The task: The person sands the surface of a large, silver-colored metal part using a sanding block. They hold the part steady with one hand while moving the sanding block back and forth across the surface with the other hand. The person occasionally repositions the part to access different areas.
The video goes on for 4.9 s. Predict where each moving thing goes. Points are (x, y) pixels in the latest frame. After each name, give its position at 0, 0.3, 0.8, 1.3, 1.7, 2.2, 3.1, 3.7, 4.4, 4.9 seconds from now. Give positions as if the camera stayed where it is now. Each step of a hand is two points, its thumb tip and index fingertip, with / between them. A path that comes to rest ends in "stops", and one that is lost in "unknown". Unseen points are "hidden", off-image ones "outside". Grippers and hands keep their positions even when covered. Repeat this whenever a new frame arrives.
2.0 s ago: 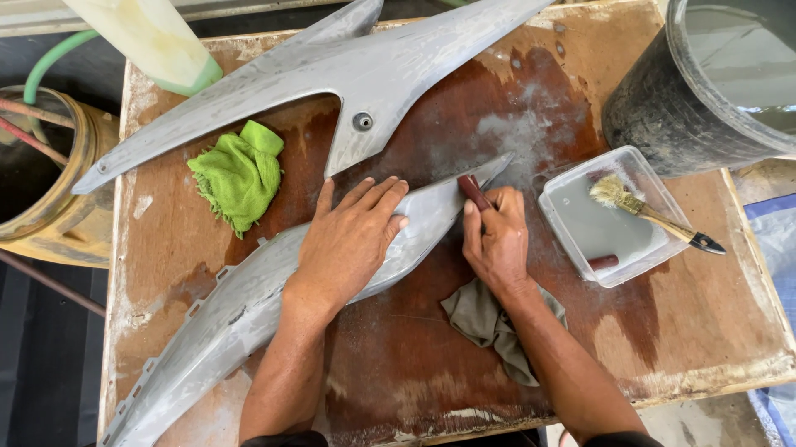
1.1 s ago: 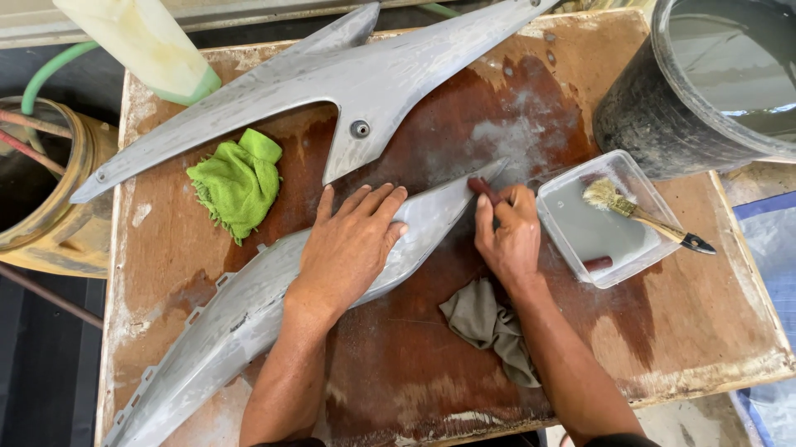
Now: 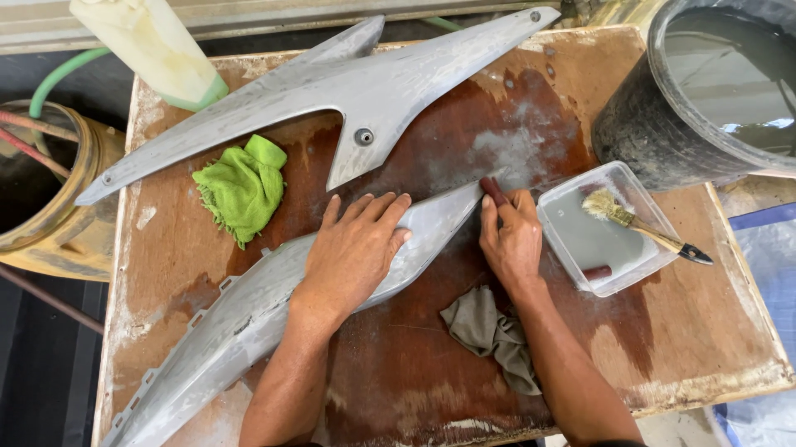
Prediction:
maroon sanding block: (495, 192) (450, 238) (429, 255) (424, 255) (422, 255) (437, 244) (444, 230) (424, 234) (436, 226) (433, 225)
left hand: (401, 234)/(405, 201) (399, 230)/(401, 201) (387, 226)/(388, 203) (387, 227)/(388, 207) (387, 228)/(392, 202) stops
right hand: (485, 200)/(492, 219) (443, 249)/(448, 258) (423, 268)/(426, 269) (419, 265)/(417, 256) (416, 265)/(410, 250) (430, 252)/(430, 242) (436, 240)/(437, 234) (414, 249)/(417, 239) (428, 237)/(427, 238) (424, 237)/(429, 241)

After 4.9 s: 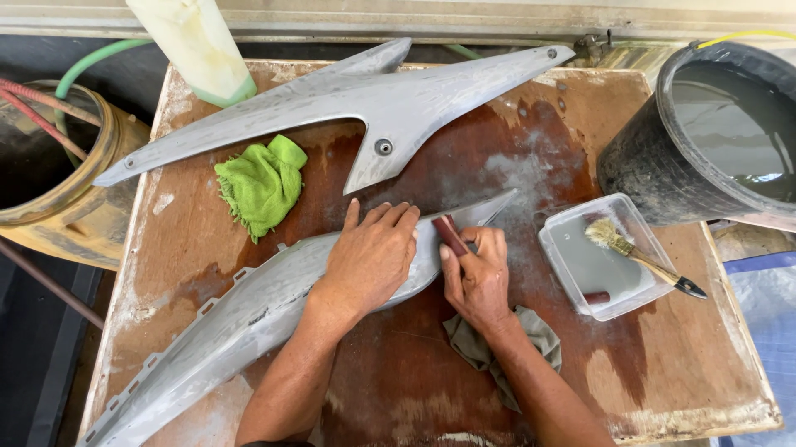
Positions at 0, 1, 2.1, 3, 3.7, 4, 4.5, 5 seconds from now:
long curved silver panel: (284, 291) (282, 290) (283, 291) (284, 291) (288, 288) (296, 286) (312, 281) (275, 166)
maroon sanding block: (450, 236) (483, 225) (473, 234) (464, 253) (485, 236) (488, 226) (511, 219) (504, 212)
left hand: (408, 235)/(416, 212) (408, 237)/(414, 212) (409, 236)/(415, 213) (409, 236)/(415, 213) (414, 238)/(416, 213) (417, 239)/(417, 208) (423, 235)/(417, 208) (329, 43)/(319, 19)
right hand: (441, 247)/(444, 251) (473, 235)/(477, 250) (467, 243)/(472, 261) (457, 262)/(464, 273) (482, 240)/(491, 266) (484, 234)/(491, 255) (507, 227)/(496, 246) (500, 221)/(488, 236)

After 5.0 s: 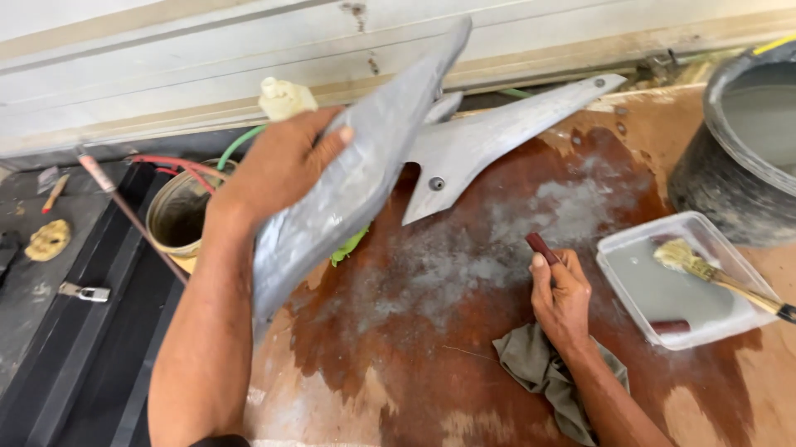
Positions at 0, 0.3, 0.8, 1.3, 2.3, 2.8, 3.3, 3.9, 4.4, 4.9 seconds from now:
long curved silver panel: (317, 217) (254, 163) (222, 145) (267, 150) (375, 222) (442, 245) (458, 256) (461, 260) stops
maroon sanding block: (544, 250) (543, 250) (542, 251) (565, 235) (540, 209) (550, 200) (535, 202) (536, 202) (531, 213) (650, 244)
left hand: (346, 132)/(348, 116) (241, 15)/(244, 16) outside (29, 7)/(89, 41) (258, 233)/(265, 229) (341, 293)/(335, 296) (375, 295)/(377, 295) (381, 293)/(385, 297) (438, 327)/(440, 304) (615, 307)/(611, 290)
right hand: (538, 258)/(530, 274) (537, 262)/(533, 260) (536, 263)/(529, 268) (553, 249)/(543, 255) (542, 220)/(533, 194) (548, 209)/(537, 189) (531, 212)/(521, 208) (530, 210)/(522, 210) (525, 220)/(523, 216) (651, 256)/(651, 278)

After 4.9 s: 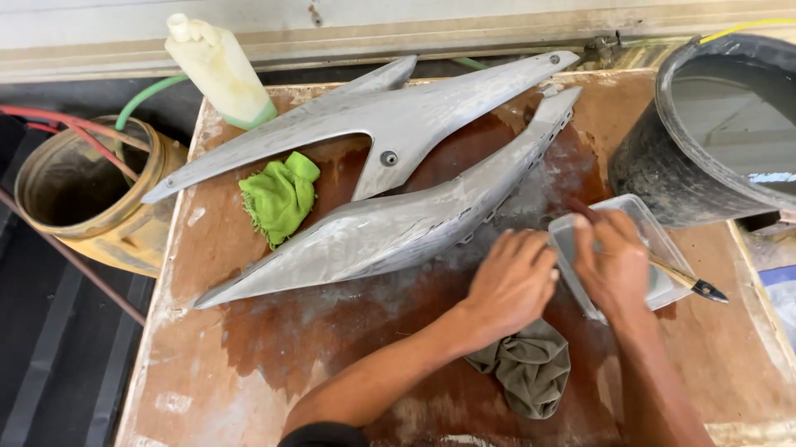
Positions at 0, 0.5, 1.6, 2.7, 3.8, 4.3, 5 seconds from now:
long curved silver panel: (417, 226) (417, 226) (402, 234) (382, 243) (379, 247) (390, 244) (393, 243)
maroon sanding block: (582, 210) (594, 275) (439, 240) (396, 270) (402, 262) (435, 248) (464, 234)
left hand: (551, 269)/(548, 254) (579, 276)/(565, 266) (358, 222)/(352, 212) (359, 217)/(354, 220) (374, 230)/(358, 220) (385, 242)/(361, 214) (385, 241)/(362, 215)
right hand: (582, 221)/(582, 241) (592, 284)/(609, 295) (428, 249)/(437, 254) (387, 283)/(382, 261) (396, 274)/(391, 260) (426, 255)/(423, 244) (456, 240)/(453, 239)

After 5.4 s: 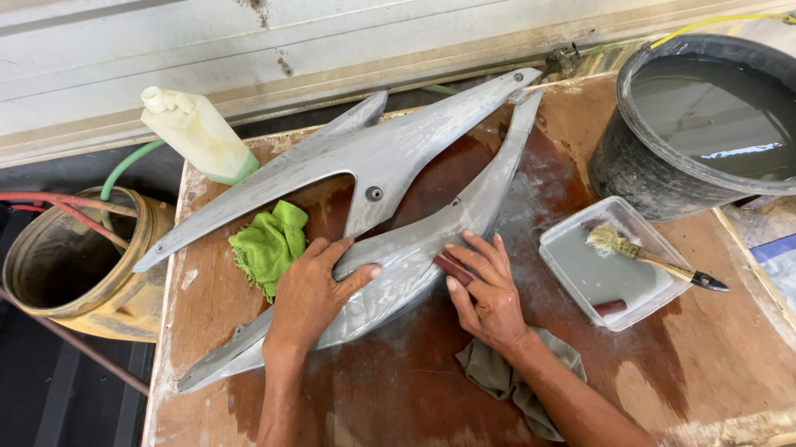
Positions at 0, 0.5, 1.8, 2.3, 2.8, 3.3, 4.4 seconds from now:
maroon sanding block: (454, 269) (464, 262) (442, 280) (412, 302) (394, 304) (403, 298) (372, 328)
right hand: (448, 277)/(439, 265) (457, 269)/(453, 257) (435, 289)/(432, 278) (406, 312)/(395, 291) (393, 316)/(380, 290) (399, 309)/(388, 284) (373, 334)/(353, 318)

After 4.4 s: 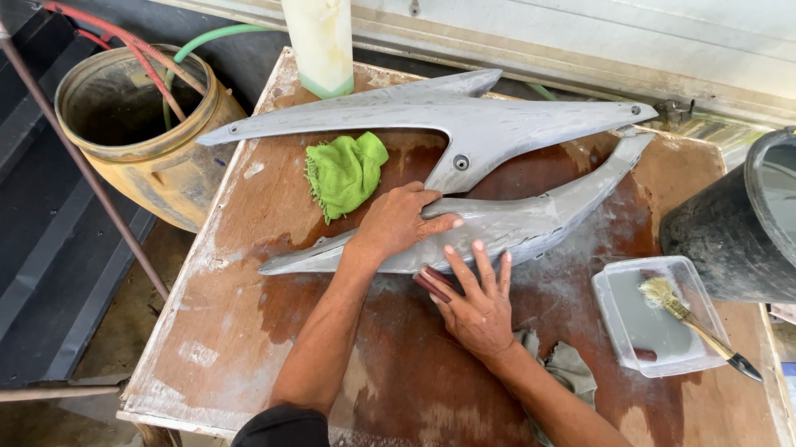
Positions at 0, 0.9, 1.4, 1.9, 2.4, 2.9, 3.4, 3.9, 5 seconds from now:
maroon sanding block: (434, 286) (425, 283) (426, 281) (489, 264) (443, 278) (438, 279) (524, 257) (532, 253) (559, 234)
right hand: (432, 292)/(420, 270) (425, 294)/(413, 271) (421, 293)/(411, 268) (482, 270)/(480, 246) (439, 285)/(434, 262) (433, 288)/(430, 267) (517, 266)/(518, 245) (525, 261)/(523, 239) (552, 240)/(549, 250)

